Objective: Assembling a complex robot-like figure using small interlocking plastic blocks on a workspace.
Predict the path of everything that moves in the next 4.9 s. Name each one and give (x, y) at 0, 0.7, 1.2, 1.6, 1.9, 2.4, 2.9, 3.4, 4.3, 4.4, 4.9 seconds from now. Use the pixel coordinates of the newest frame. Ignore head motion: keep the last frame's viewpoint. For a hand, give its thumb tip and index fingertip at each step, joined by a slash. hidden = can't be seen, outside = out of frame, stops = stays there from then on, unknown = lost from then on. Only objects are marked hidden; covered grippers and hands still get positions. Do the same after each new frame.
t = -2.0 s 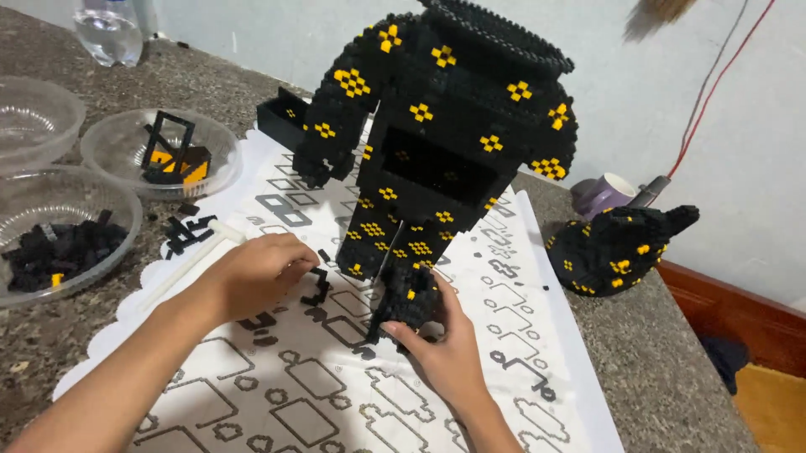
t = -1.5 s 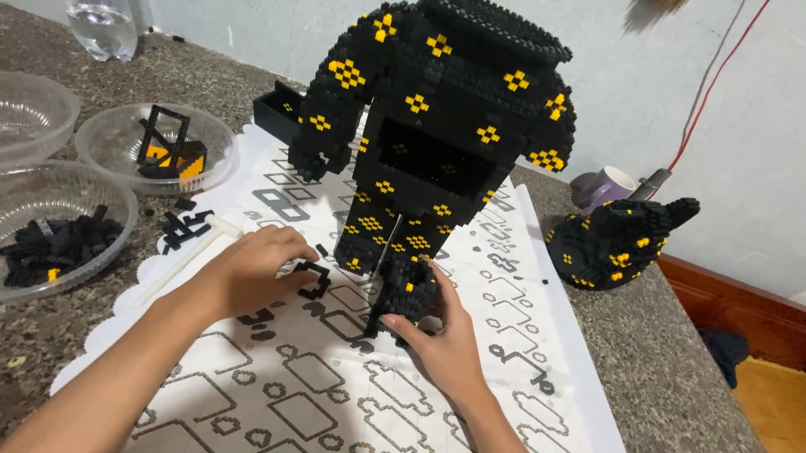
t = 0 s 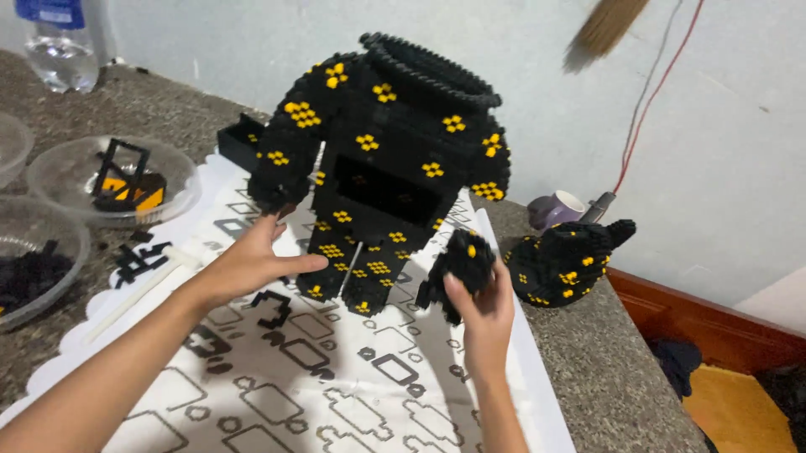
black and yellow block figure body: (388, 176) (387, 176) (386, 176) (398, 202) (417, 188) (417, 185) (411, 184) (406, 188) stops
black and yellow block forearm piece: (460, 268) (474, 223) (473, 224) (471, 221) stops
left hand: (327, 258)/(292, 209) (352, 228)/(311, 194) (373, 234)/(335, 196) (513, 133)/(490, 120) (500, 173)/(501, 148) (503, 175)/(506, 157) (498, 178)/(502, 158) (489, 183)/(490, 159) (484, 185)/(488, 163) (481, 184)/(485, 162) (482, 189)/(493, 157)
right hand: (450, 279)/(477, 251) (457, 221)/(491, 189) (459, 222)/(492, 190) (466, 221)/(484, 192) (469, 220)/(488, 191) (467, 222)/(486, 194) (466, 221)/(489, 193) (464, 222)/(494, 193) (462, 212)/(478, 186) stops

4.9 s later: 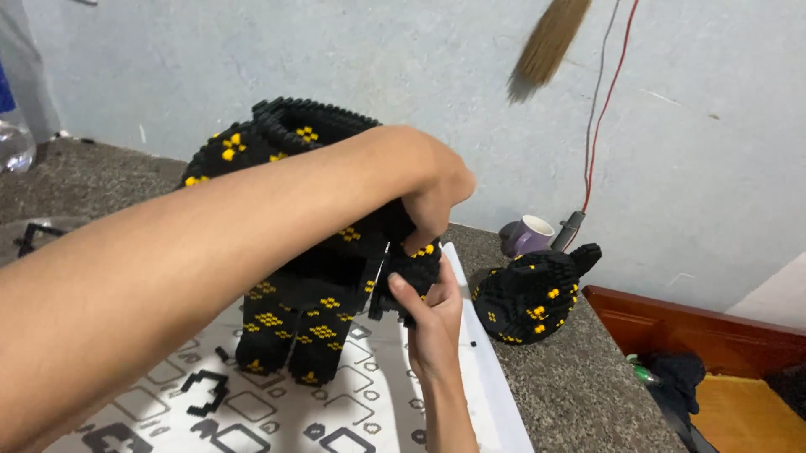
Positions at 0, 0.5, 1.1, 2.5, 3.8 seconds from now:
black and yellow block figure body: (325, 259) (331, 275) (327, 278) (331, 265) (347, 280)
left hand: (409, 251)/(425, 211) (412, 254)/(418, 227) (408, 249)/(420, 227) (414, 238)/(424, 217) (442, 226)/(438, 220)
right hand: (390, 274)/(414, 236) (400, 292)/(418, 243) (392, 276)/(419, 269) (412, 285)/(415, 240) (400, 281)/(402, 252)

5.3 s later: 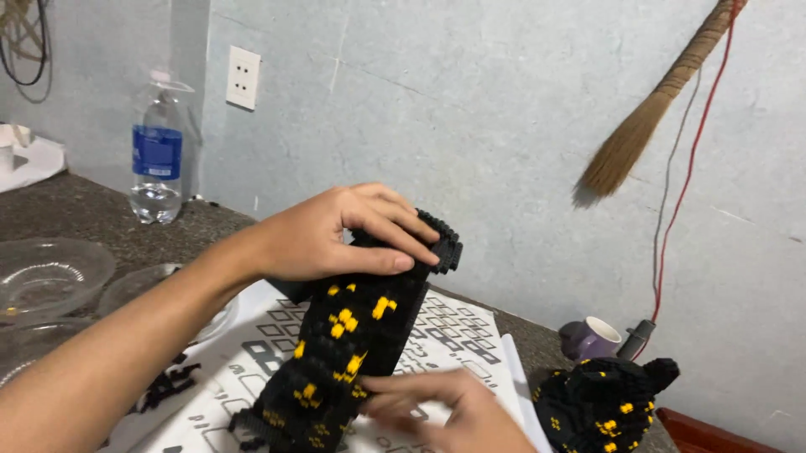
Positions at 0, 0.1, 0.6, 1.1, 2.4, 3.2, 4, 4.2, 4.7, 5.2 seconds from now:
black and yellow block figure body: (353, 333) (343, 329) (320, 313) (328, 311) (431, 368) (438, 386) (437, 394) (434, 391) (427, 396) (420, 404)
black and yellow block forearm piece: (287, 409) (272, 405) (221, 311) (230, 319) (328, 338) hidden hidden hidden hidden hidden
left hand: (409, 266)/(435, 263) (397, 255)/(424, 257) (320, 199)/(355, 214) (349, 199)/(367, 206) (517, 268)/(536, 254) (549, 399)/(555, 367) (534, 399)/(553, 380) (534, 399)/(554, 373) (523, 399)/(549, 369) (485, 374)/(518, 354)
right hand: (377, 423)/(359, 386) (415, 350)/(418, 359) (380, 329)/(435, 301) (371, 335)/(376, 315) (518, 418)/(527, 360) (496, 413)/(519, 371) (494, 415)/(521, 401) (494, 416)/(520, 397) (479, 425)/(508, 387) (477, 422)/(501, 405)

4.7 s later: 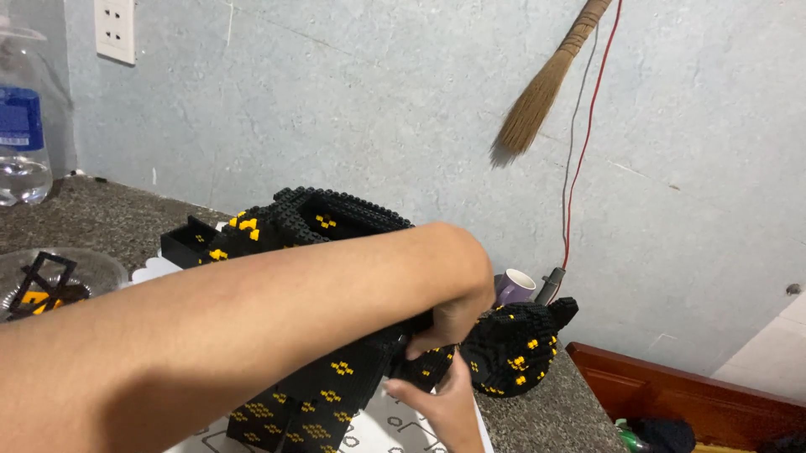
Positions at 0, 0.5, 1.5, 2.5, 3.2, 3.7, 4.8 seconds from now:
black and yellow block figure body: (330, 362) (325, 371) (316, 373) (302, 334) (230, 317) (232, 328) (244, 320)
black and yellow block forearm piece: hidden hidden hidden hidden hidden (333, 319) (348, 357)
left hand: (410, 352)/(445, 320) (387, 333)/(425, 310) (354, 356)/(410, 328) (290, 348)/(359, 311) (222, 422)/(181, 327) (87, 368)/(113, 280) (31, 244)/(61, 174)
right hand: (389, 383)/(420, 344) (384, 380)/(409, 361) (396, 430)/(414, 341) outside/(361, 361) outside/(259, 390) (376, 351)/(370, 348) (337, 378)/(351, 332)

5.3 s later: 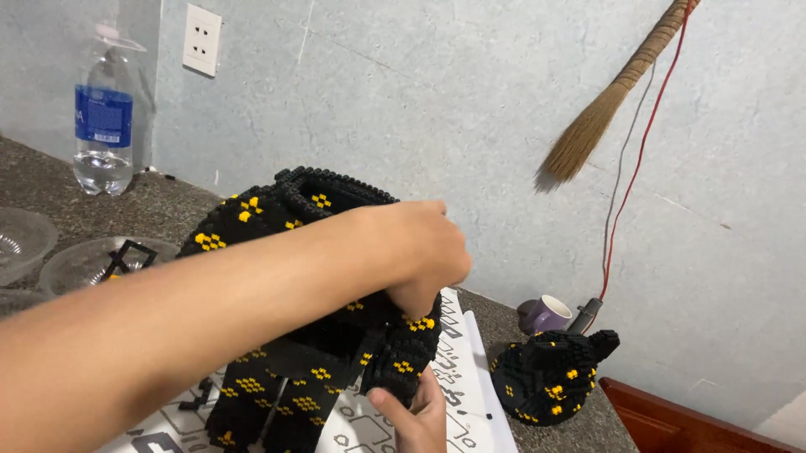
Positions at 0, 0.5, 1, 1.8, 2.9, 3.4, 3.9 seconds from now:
black and yellow block figure body: (325, 333) (320, 320) (313, 314) (317, 309) (428, 291) (416, 299) (409, 303)
black and yellow block forearm piece: (398, 365) (400, 363) (397, 363) (399, 365) (495, 348) (486, 345) (478, 350)
left hand: (416, 304)/(422, 291) (403, 325)/(414, 289) (464, 312)/(478, 260) (265, 396)/(235, 331) (384, 347)/(356, 286) (379, 350)/(358, 297) (375, 354)/(353, 301)
right hand: (369, 388)/(395, 345) (375, 378)/(392, 346) (355, 402)/(383, 357) (317, 414)/(346, 361) (422, 362)/(429, 344) (416, 361)/(422, 342) (407, 366)/(411, 351)

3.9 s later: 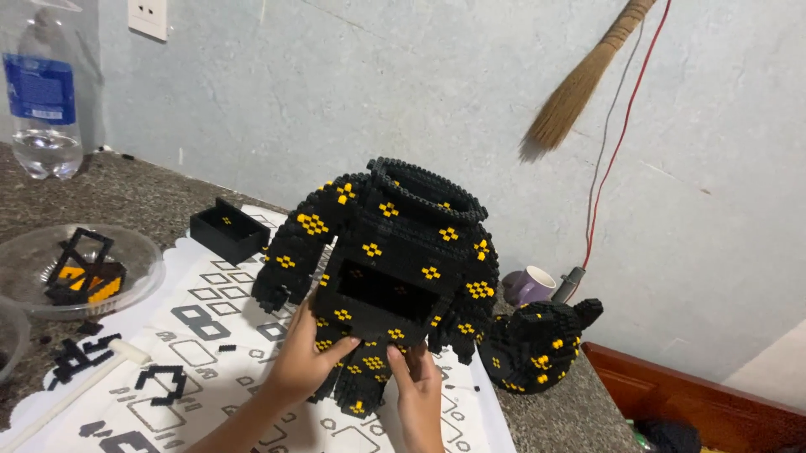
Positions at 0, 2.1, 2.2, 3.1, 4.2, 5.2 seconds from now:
black and yellow block figure body: (390, 283) (374, 300) (377, 296) (376, 301) (381, 300) (413, 298)
black and yellow block forearm piece: (462, 327) (386, 389) (393, 383) (391, 392) (423, 380) (480, 335)
left hand: (356, 337)/(331, 284) (395, 431)/(345, 344) (398, 417)/(355, 341) (404, 399)/(356, 351) (308, 332)/(309, 305) (332, 367)/(319, 345)

